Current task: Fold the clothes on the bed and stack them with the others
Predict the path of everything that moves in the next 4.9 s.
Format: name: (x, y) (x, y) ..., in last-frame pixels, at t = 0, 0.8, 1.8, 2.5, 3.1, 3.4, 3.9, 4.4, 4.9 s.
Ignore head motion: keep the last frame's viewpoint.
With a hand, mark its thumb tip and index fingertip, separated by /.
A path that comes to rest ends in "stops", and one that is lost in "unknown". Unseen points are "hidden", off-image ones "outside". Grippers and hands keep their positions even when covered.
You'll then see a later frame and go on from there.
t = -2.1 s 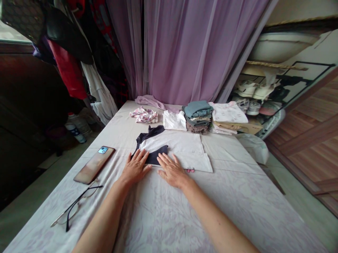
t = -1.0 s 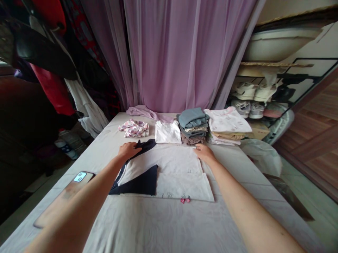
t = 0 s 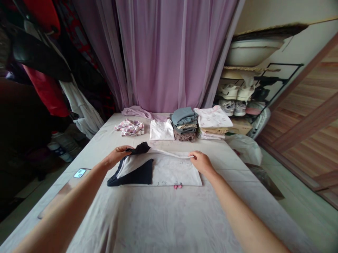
left hand: (133, 151)/(134, 150) (130, 156)/(130, 165) (134, 160)/(134, 152) (152, 159)/(153, 154) (133, 172)/(135, 168) (135, 167)/(137, 166) (138, 156)/(139, 153) (142, 162)/(139, 152) (130, 183)/(134, 172)
right hand: (193, 158)/(187, 157) (188, 161)/(180, 156) (178, 161)/(178, 153) (178, 161)/(178, 153) (186, 166)/(181, 160) (185, 160)/(182, 159) (180, 162)/(174, 157) (174, 160)/(174, 153) (154, 175)/(150, 164)

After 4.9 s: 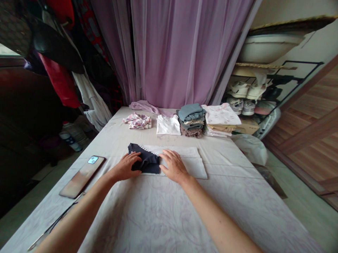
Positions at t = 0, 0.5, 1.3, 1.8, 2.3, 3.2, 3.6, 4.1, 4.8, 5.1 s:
left hand: (138, 171)/(141, 162) (137, 156)/(140, 155) (141, 149)/(141, 144) (154, 157)/(154, 148) (160, 155)/(159, 148) (157, 155)/(155, 147) (158, 155)/(154, 147) (159, 155)/(154, 147) (158, 155)/(154, 147) (137, 152)/(135, 147)
right hand: (161, 165)/(157, 155) (144, 160)/(145, 160) (155, 150)/(160, 142) (158, 157)/(156, 151) (166, 163)/(165, 155) (205, 159)/(197, 157) (203, 158)/(199, 154) (195, 160)/(196, 158) (198, 156)/(198, 150) (197, 157)/(196, 152)

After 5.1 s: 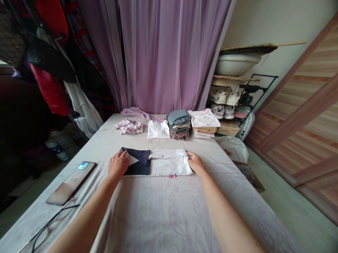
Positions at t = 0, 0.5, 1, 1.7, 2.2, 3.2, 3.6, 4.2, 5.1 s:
white T-shirt with navy sleeves: (154, 162) (155, 162) (155, 163) (155, 163) (155, 163) (155, 163) (155, 163) (154, 163) (156, 144)
left hand: (129, 157)/(128, 151) (124, 156)/(121, 159) (126, 156)/(125, 158) (143, 158)/(139, 160) (144, 158)/(139, 161) (142, 153)/(139, 154) (155, 159)/(156, 154) (131, 150)/(127, 144) (131, 135)/(129, 134)
right hand: (186, 159)/(185, 154) (183, 158)/(185, 159) (183, 158)/(187, 160) (183, 157)/(185, 161) (184, 158)/(185, 161) (189, 155)/(188, 153) (164, 162)/(163, 155) (183, 155)/(186, 155) (182, 136)/(183, 137)

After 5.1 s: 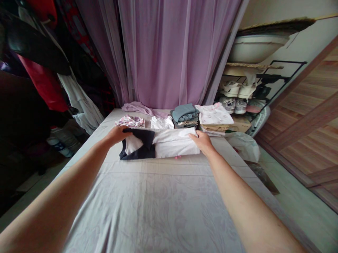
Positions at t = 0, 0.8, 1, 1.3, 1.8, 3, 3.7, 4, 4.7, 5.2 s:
white T-shirt with navy sleeves: (160, 143) (163, 155) stops
left hand: (132, 133)/(130, 132) (143, 153)/(145, 151) (150, 159)/(150, 151) (150, 162)/(151, 152) (187, 181)/(191, 170) (188, 179)/(191, 171) (191, 180)/(195, 174) (190, 181)/(195, 173) (175, 168)/(176, 162) (156, 154)/(152, 145)
right hand: (189, 134)/(190, 135) (197, 152)/(195, 150) (192, 151)/(194, 152) (195, 149)/(195, 149) (199, 150)/(198, 151) (200, 178)/(200, 182) (199, 173)/(199, 176) (200, 171)/(199, 175) (196, 173)/(192, 165) (161, 156)/(161, 148)

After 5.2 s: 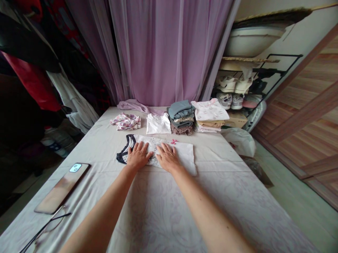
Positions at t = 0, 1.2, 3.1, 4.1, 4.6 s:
white T-shirt with navy sleeves: (157, 154) (157, 154) (158, 146) (158, 146) (157, 149)
left hand: (152, 152)/(148, 144) (142, 145)/(143, 140) (131, 128)/(126, 127) (125, 140)/(124, 143) (127, 151)/(123, 141)
right hand: (156, 154)/(157, 146) (177, 157)/(179, 150) (192, 135)/(193, 134) (187, 147)/(190, 144) (189, 159)/(190, 149)

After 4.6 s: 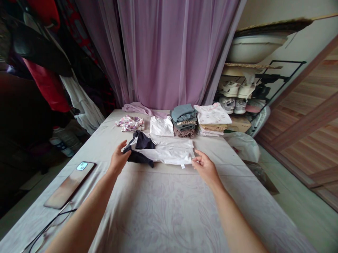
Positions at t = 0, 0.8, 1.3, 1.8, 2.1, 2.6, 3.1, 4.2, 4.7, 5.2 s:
white T-shirt with navy sleeves: (160, 150) (160, 156) (162, 151) (163, 149) (163, 148) (163, 148) (162, 148) (162, 148) (164, 149) (172, 158)
left hand: (131, 152)/(127, 142) (129, 163)/(132, 157) (141, 140)/(140, 137) (144, 140)/(140, 139) (142, 141)/(140, 139) (141, 142)/(137, 136) (156, 154)/(154, 145) (188, 162)/(189, 154) (193, 164)/(196, 159) (192, 167)/(192, 159)
right hand: (191, 162)/(192, 152) (191, 178)/(187, 180) (192, 156)/(189, 155) (191, 152)/(190, 148) (189, 151)/(189, 147) (190, 150)/(190, 145) (182, 157)/(180, 150) (195, 147)/(193, 143) (195, 145)/(194, 145) (208, 155)/(207, 153)

